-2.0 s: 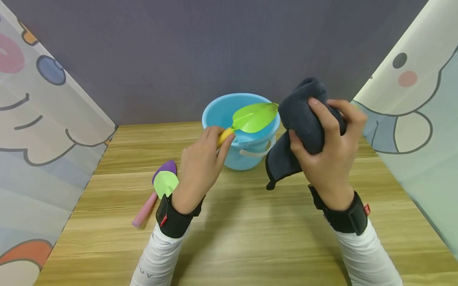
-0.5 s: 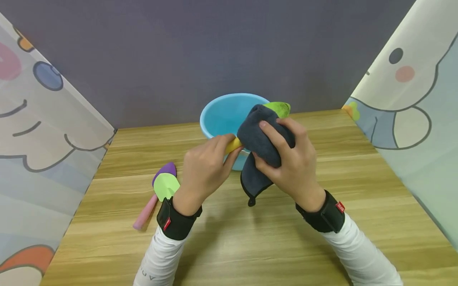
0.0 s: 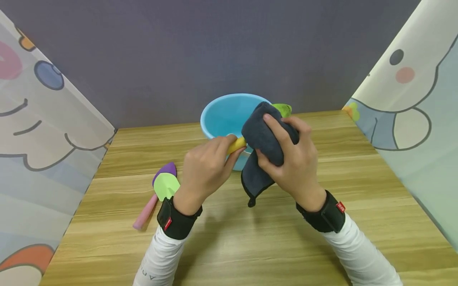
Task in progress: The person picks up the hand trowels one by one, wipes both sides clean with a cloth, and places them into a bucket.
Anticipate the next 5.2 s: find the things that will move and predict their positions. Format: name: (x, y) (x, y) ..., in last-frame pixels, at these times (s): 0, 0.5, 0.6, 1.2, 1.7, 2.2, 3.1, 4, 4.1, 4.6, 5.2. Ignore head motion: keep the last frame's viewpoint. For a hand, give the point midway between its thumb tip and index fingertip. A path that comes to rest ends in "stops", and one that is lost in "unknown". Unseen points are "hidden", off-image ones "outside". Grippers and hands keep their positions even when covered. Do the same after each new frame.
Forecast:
dark gray cloth: (266, 145) (267, 144) (267, 144) (268, 144) (271, 143) (275, 140) (284, 134) (290, 130) (290, 130) (295, 126) (299, 123)
right hand: (265, 133) (266, 132) (267, 132) (269, 134) (272, 132) (279, 126) (289, 119) (297, 113) (297, 112) (303, 108) (309, 104)

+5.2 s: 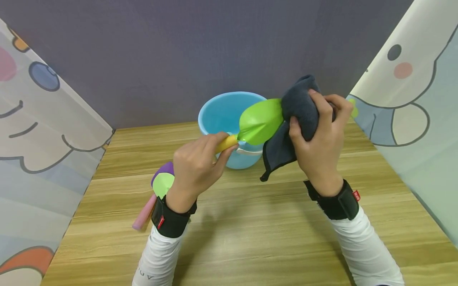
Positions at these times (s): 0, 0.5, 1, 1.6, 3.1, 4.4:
green trowel with yellow handle: (252, 126) (251, 125) (251, 125) (251, 125) (242, 113) (257, 121)
dark gray cloth: (297, 122) (298, 120) (299, 120) (299, 120) (284, 137) (255, 146)
left hand: (230, 141) (228, 141) (228, 140) (228, 139) (223, 131) (235, 143)
right hand: (306, 102) (307, 101) (307, 101) (306, 101) (289, 130) (253, 139)

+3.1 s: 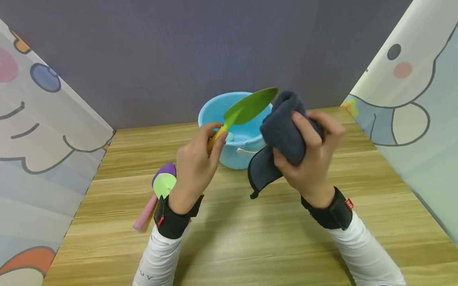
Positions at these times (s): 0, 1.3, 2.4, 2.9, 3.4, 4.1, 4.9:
green trowel with yellow handle: (241, 113) (257, 121) (258, 122) (257, 123) (254, 124) (251, 125) (249, 121)
dark gray cloth: (283, 137) (254, 146) (262, 139) (270, 134) (276, 128) (285, 122) (294, 118)
left hand: (222, 131) (234, 143) (238, 144) (238, 144) (239, 144) (237, 142) (232, 139)
right hand: (288, 130) (252, 139) (263, 131) (271, 125) (279, 119) (291, 110) (301, 103)

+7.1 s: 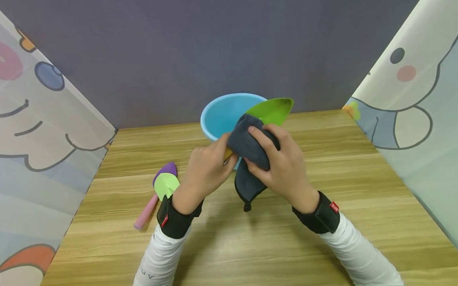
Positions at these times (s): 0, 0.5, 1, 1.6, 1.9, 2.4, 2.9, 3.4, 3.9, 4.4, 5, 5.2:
green trowel with yellow handle: (254, 122) (256, 122) (258, 122) (259, 122) (259, 122) (258, 123) (255, 125) (251, 126) (240, 118) (240, 120) (249, 125) (254, 130)
dark gray cloth: (252, 153) (254, 150) (258, 145) (264, 138) (268, 136) (273, 132) (278, 130) (284, 127) (293, 122) (297, 120) (268, 142) (257, 145)
left hand: (233, 145) (237, 145) (238, 145) (240, 144) (240, 144) (240, 144) (238, 144) (236, 140) (222, 133) (222, 132) (234, 139) (234, 142)
right hand: (249, 145) (252, 140) (256, 136) (263, 128) (268, 124) (274, 122) (279, 120) (288, 115) (300, 107) (304, 108) (268, 134) (256, 139)

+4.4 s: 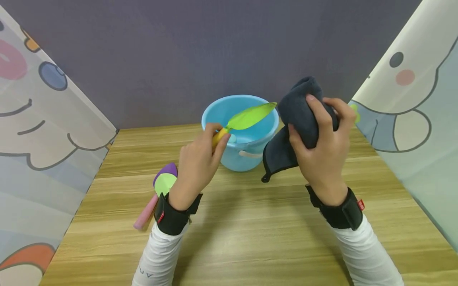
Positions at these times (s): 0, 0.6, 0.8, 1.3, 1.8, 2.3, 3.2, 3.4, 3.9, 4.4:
green trowel with yellow handle: (241, 121) (250, 125) (255, 131) (258, 133) (259, 134) (260, 134) (260, 133) (260, 134) (258, 134) (256, 133)
dark gray cloth: (298, 122) (269, 143) (258, 146) (259, 148) (259, 147) (261, 147) (267, 145) (272, 143) (284, 135) (289, 132)
left hand: (223, 132) (235, 140) (235, 142) (239, 144) (240, 145) (242, 144) (243, 144) (243, 143) (241, 142) (238, 141)
right hand: (304, 109) (269, 135) (257, 140) (256, 140) (258, 140) (260, 137) (266, 132) (271, 129) (286, 116) (293, 111)

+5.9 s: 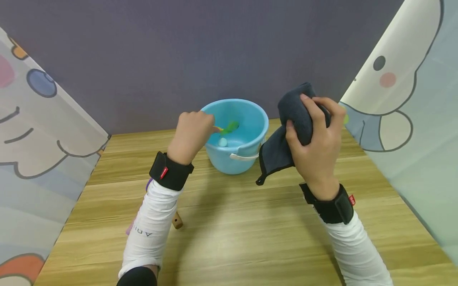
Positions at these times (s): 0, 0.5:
left hand: (211, 133) (224, 135)

